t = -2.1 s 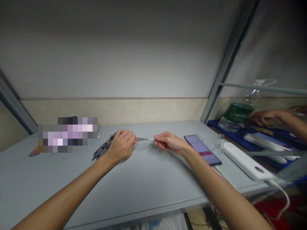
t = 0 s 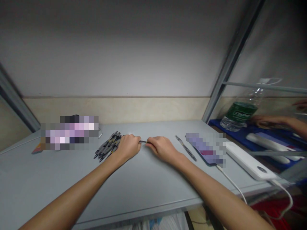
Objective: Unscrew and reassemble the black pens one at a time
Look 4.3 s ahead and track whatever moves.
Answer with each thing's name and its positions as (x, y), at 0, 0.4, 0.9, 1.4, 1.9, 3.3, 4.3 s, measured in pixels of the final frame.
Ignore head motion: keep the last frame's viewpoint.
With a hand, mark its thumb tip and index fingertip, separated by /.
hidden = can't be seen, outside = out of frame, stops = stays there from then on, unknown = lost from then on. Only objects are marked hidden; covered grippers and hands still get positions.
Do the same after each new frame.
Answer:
black retractable pen: (143, 142) (147, 136) (148, 131) (149, 133) (149, 130) (148, 126) (149, 133)
left hand: (138, 142)/(137, 144) (138, 136)/(139, 137) (139, 133)/(138, 131) (139, 132)/(138, 132) (138, 132)/(137, 132) (134, 130)/(133, 130) (138, 133)/(137, 132)
right hand: (147, 145)/(149, 146) (152, 138)/(151, 140) (157, 130)/(154, 133) (157, 131)/(156, 131) (158, 129)/(159, 135) (166, 125)/(169, 120) (160, 125)/(160, 136)

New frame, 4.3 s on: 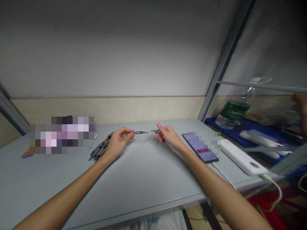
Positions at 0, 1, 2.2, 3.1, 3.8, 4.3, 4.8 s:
black retractable pen: (145, 132) (145, 131) (146, 133) (147, 132) (166, 140) (170, 138) (169, 135)
left hand: (134, 133)/(134, 132) (134, 133)/(133, 132) (135, 134)/(136, 139) (139, 140)/(140, 141) (137, 142)/(136, 142) (136, 143)/(135, 145) (132, 142)/(130, 139)
right hand: (156, 124)/(157, 136) (154, 133)/(154, 130) (153, 133)/(153, 135) (156, 127)/(158, 132) (169, 118)/(171, 130) (172, 117)/(173, 129) (174, 116)/(174, 128)

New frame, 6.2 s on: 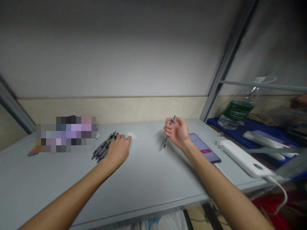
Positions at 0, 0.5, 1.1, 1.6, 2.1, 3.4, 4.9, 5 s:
black retractable pen: (169, 132) (175, 143) (177, 145) (177, 145) (177, 145) hidden hidden hidden
black retractable pen: hidden hidden hidden hidden (147, 146) (146, 138) (145, 134) (146, 134)
left hand: (123, 144)/(128, 141) (123, 144)/(128, 141) (125, 144)/(128, 141) (126, 143)/(129, 140) (144, 147)/(148, 147) (134, 137)/(138, 132) (133, 133)/(132, 141) (133, 133)/(131, 142)
right hand: (174, 117)/(169, 121) (170, 137)/(171, 134) (177, 141)/(172, 135) (179, 141)/(171, 135) (148, 139)/(152, 152) (155, 139)/(156, 149) (154, 136)/(151, 136) (154, 135)/(151, 134)

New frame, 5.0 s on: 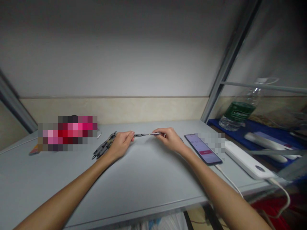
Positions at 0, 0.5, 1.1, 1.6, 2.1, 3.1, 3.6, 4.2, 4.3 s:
black retractable pen: (146, 134) (147, 132) (146, 132) (146, 132) (146, 133) (144, 126) (145, 127) (145, 131) (145, 133)
left hand: (134, 133)/(132, 142) (136, 132)/(138, 132) (135, 131)/(133, 133) (135, 132)/(133, 133) (135, 133)/(133, 134) (130, 129)/(128, 130) (130, 129)/(129, 130) (134, 132)/(132, 133) (135, 133)/(132, 132)
right hand: (155, 136)/(151, 135) (156, 132)/(155, 128) (156, 131)/(156, 132) (157, 127)/(156, 137) (156, 131)/(157, 135) (165, 122)/(163, 122) (164, 123)/(163, 123) (155, 131)/(155, 131) (156, 129)/(157, 138)

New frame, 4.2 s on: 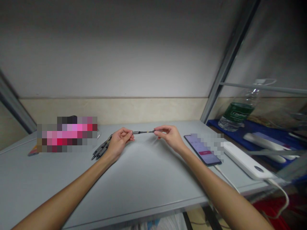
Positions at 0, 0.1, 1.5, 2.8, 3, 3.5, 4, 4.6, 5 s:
black retractable pen: (144, 132) (144, 133) (144, 134) (145, 134) (146, 136) (148, 137) (162, 130) (173, 137) (174, 136)
left hand: (133, 133)/(132, 134) (134, 133)/(131, 133) (134, 133)/(132, 135) (134, 133)/(130, 136) (137, 138)/(136, 144) (136, 140)/(136, 146) (141, 141)/(141, 138) (135, 141)/(134, 142) (129, 141)/(128, 140)
right hand: (155, 132)/(154, 132) (155, 129)/(157, 139) (155, 133)/(156, 138) (154, 135)/(152, 136) (155, 134)/(152, 134) (154, 137)/(152, 139) (170, 119)/(167, 120) (175, 119)/(177, 130) (177, 117)/(178, 129)

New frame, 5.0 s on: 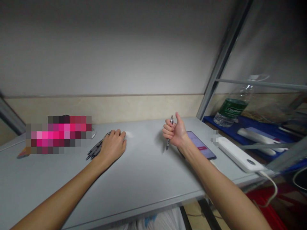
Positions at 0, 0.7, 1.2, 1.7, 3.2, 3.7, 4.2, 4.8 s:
black retractable pen: (169, 133) (170, 131) (171, 133) (164, 137) (168, 135) (168, 135) hidden hidden
left hand: (125, 139)/(124, 139) (121, 143)/(124, 141) (120, 145)/(128, 143) (126, 143)/(131, 141) (138, 141)/(140, 144) (138, 141)/(139, 141) (130, 137)/(131, 141) (131, 134)/(132, 138)
right hand: (173, 114)/(174, 126) (174, 113)/(175, 126) (173, 114)/(175, 125) (161, 132)/(160, 130) (145, 138)/(147, 149) (146, 134)/(150, 144) (147, 135)/(150, 144) (148, 133)/(148, 138)

